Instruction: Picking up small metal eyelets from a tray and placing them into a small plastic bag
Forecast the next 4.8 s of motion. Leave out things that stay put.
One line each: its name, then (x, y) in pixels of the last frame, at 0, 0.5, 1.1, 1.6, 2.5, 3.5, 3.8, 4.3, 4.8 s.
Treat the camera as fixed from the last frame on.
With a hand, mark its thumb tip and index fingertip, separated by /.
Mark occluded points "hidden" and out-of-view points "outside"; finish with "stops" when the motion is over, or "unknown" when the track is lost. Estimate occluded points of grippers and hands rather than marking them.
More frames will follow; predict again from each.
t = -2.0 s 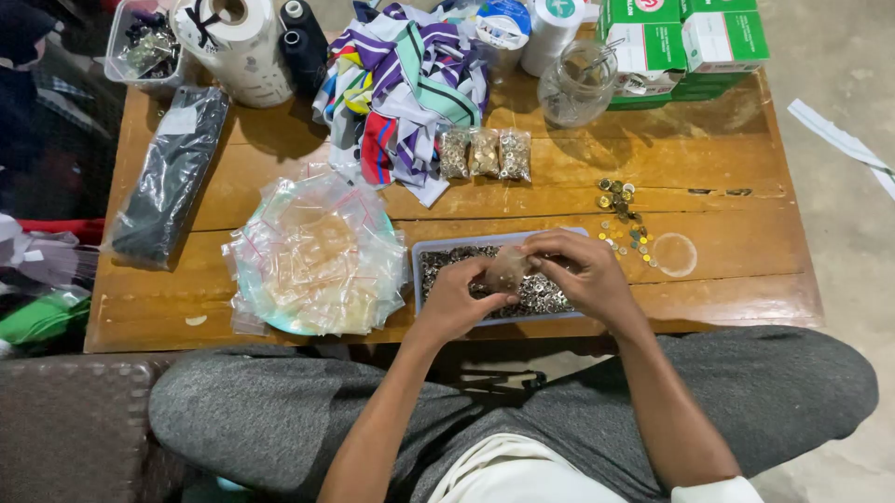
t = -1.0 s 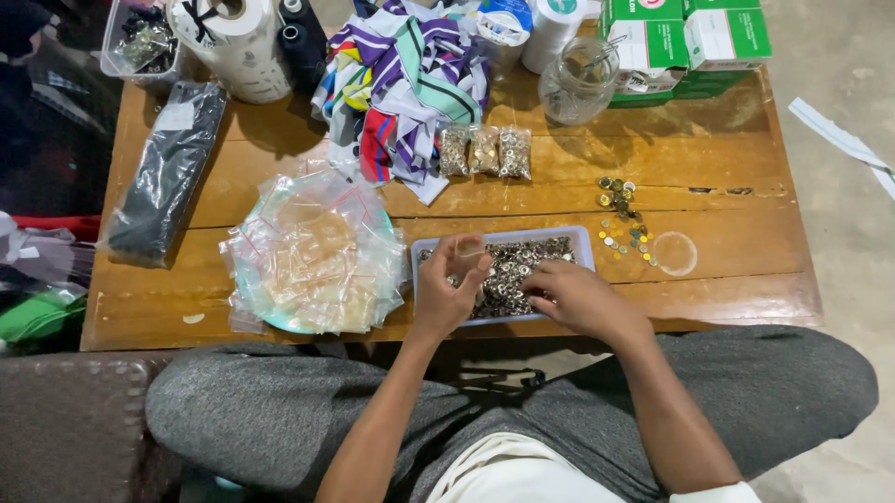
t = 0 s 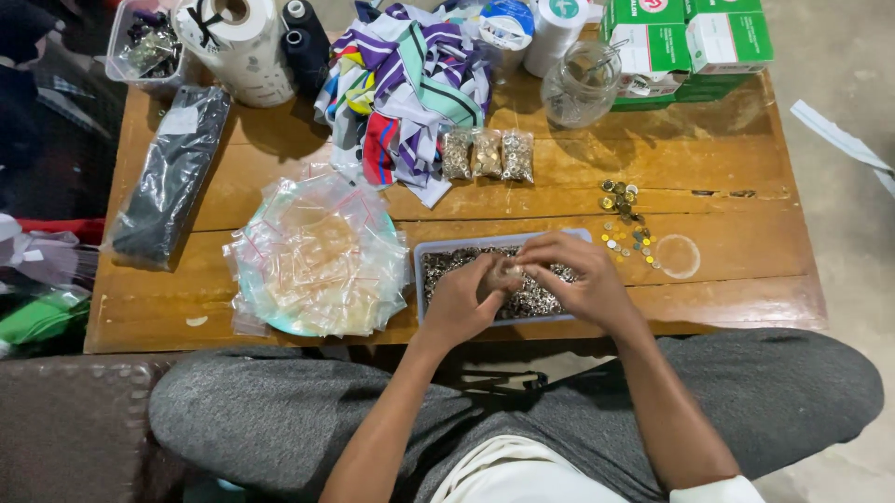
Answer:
small clear plastic bag: (501, 275) (486, 266) (490, 268) (486, 266) (484, 264) (486, 267) (486, 266) (490, 264) (498, 273)
left hand: (509, 289)/(508, 266) (502, 273)/(501, 256) (511, 275)/(506, 260) (505, 271)/(504, 252) (504, 269)/(501, 257) (505, 277)/(503, 260) (507, 278)/(500, 259) (508, 278)/(502, 262) (510, 293)/(507, 260)
right hand: (525, 271)/(518, 264) (526, 278)/(519, 266) (536, 278)/(520, 263) (541, 263)/(526, 247) (528, 279)/(518, 268) (531, 263)/(524, 244) (532, 265)/(520, 254) (537, 257)/(529, 247) (518, 271)/(512, 257)

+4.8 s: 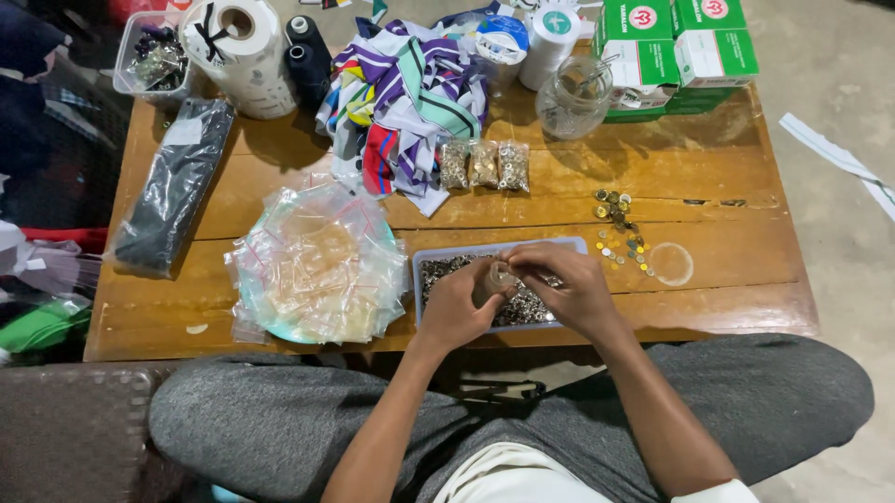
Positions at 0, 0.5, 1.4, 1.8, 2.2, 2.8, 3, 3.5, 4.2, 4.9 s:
small clear plastic bag: (495, 279) (493, 280) (486, 275) (484, 273) (476, 269) (478, 269) (480, 269) (480, 269) (483, 271) (492, 277)
left hand: (507, 299)/(503, 266) (509, 297)/(503, 268) (506, 283)/(499, 268) (504, 287)/(494, 268) (498, 280)/(488, 263) (501, 274)/(491, 260) (504, 279)/(491, 261) (500, 281)/(490, 261) (502, 285)/(494, 265) (507, 299)/(497, 269)
right hand: (514, 277)/(508, 263) (533, 264)/(524, 249) (517, 292)/(505, 276) (518, 274)/(508, 263) (526, 268)/(512, 251) (538, 277)/(510, 245) (536, 280)/(508, 251) (533, 276)/(509, 255) (522, 264)/(510, 252) (518, 269)/(516, 257)

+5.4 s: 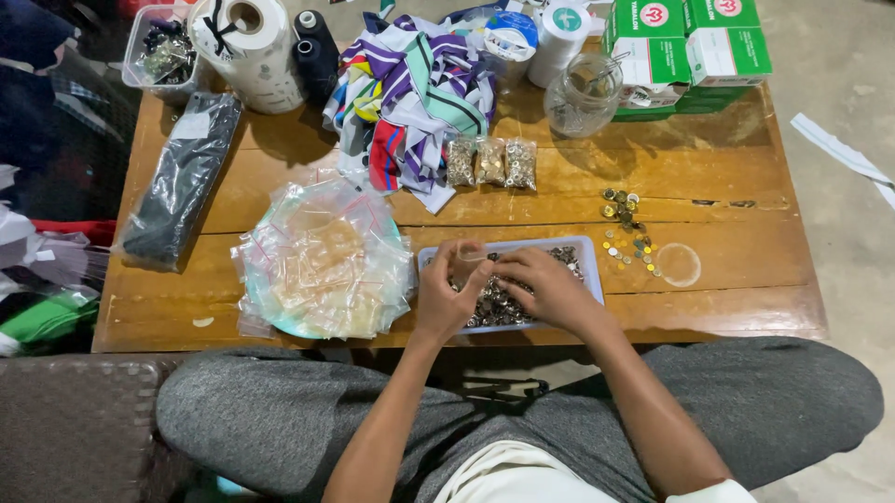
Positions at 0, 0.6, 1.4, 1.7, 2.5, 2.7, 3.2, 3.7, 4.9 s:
small clear plastic bag: (467, 261) (470, 263) (472, 263) (473, 263) (500, 276) (508, 265) (491, 262) (491, 275) (479, 272)
left hand: (496, 265)/(483, 250) (497, 267)/(483, 252) (498, 268)/(484, 253) (501, 268)/(487, 254) (511, 300)/(501, 281) (514, 298)/(506, 281) (510, 290)/(497, 263) (515, 298)/(500, 271) (501, 280)/(490, 264)
right hand: (503, 286)/(493, 274) (527, 267)/(518, 259) (507, 284)/(505, 271) (513, 275)/(510, 266) (517, 271)/(512, 265) (532, 256)/(526, 233) (527, 292)/(514, 276) (524, 287)/(511, 274) (522, 258)/(516, 249)

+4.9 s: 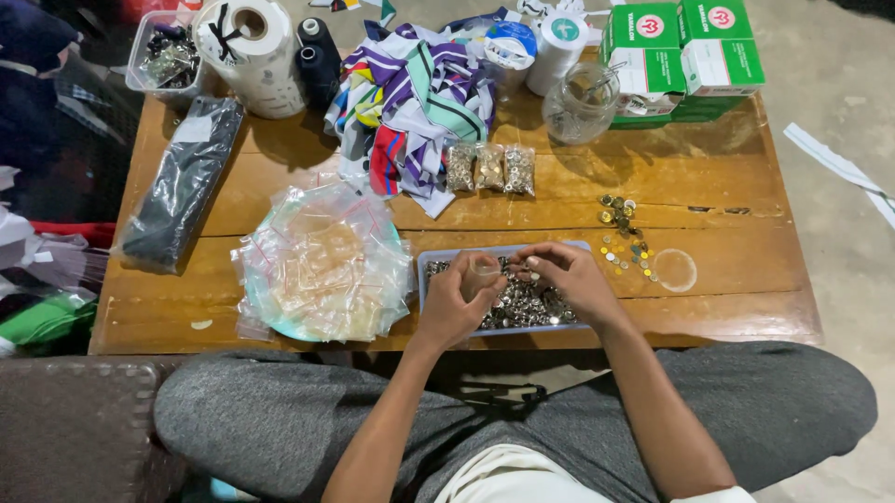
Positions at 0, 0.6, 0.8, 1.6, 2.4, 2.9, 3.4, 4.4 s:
small clear plastic bag: (480, 274) (483, 273) (484, 273) (485, 274) (491, 277) (495, 275) (494, 282) (499, 285)
left hand: (501, 282)/(491, 266) (505, 284)/(495, 268) (507, 287)/(498, 268) (500, 287)/(495, 267) (513, 289)/(503, 274) (508, 291)/(504, 271) (506, 302)/(508, 274) (516, 302)/(514, 277)
right hand: (523, 260)/(516, 251) (520, 279)/(513, 255) (515, 278)/(508, 264) (515, 286)/(510, 272) (515, 279)/(509, 267) (527, 279)/(528, 267) (519, 280)/(511, 271) (520, 288)/(507, 271)

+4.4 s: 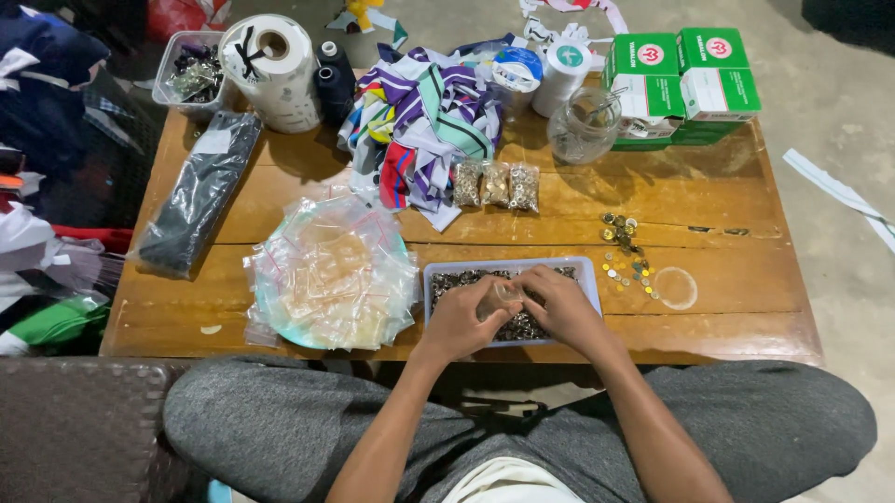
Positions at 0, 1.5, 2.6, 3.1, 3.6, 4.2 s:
small clear plastic bag: (501, 298) (501, 294) (463, 276) (456, 271) (478, 280) (491, 286)
left hand: (517, 314)/(516, 290) (516, 309)/(514, 284) (481, 269)/(480, 255) (474, 265)/(470, 251) (495, 281)/(494, 267) (507, 289)/(503, 300)
right hand: (521, 302)/(509, 285) (524, 296)/(512, 279) (524, 283)/(519, 274) (513, 303)/(504, 291) (528, 297)/(526, 288) (531, 275)/(519, 266)

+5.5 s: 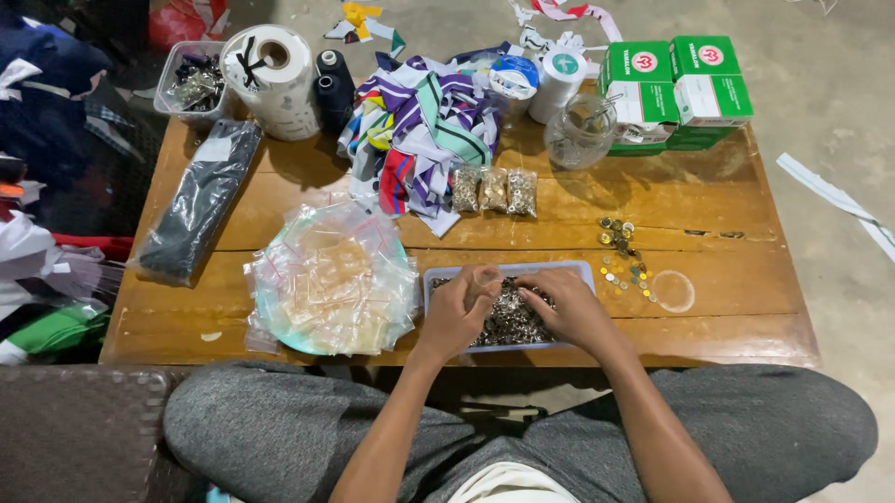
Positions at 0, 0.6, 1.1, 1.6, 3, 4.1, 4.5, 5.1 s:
small clear plastic bag: (484, 284) (485, 286) (488, 290) (497, 298) (496, 296) (493, 295) (494, 297) (490, 289)
left hand: (499, 290)/(496, 277) (497, 291)/(500, 279) (505, 296)/(503, 284) (515, 313)/(507, 292) (509, 305)/(503, 282) (506, 307)/(503, 283) (510, 307)/(504, 285) (501, 302)/(501, 277)
right hand: (521, 296)/(513, 282) (520, 309)/(513, 299) (532, 306)/(519, 287) (535, 290)/(528, 278) (511, 300)/(508, 290) (512, 290)/(517, 286) (504, 292)/(520, 302) (523, 265)/(526, 290)

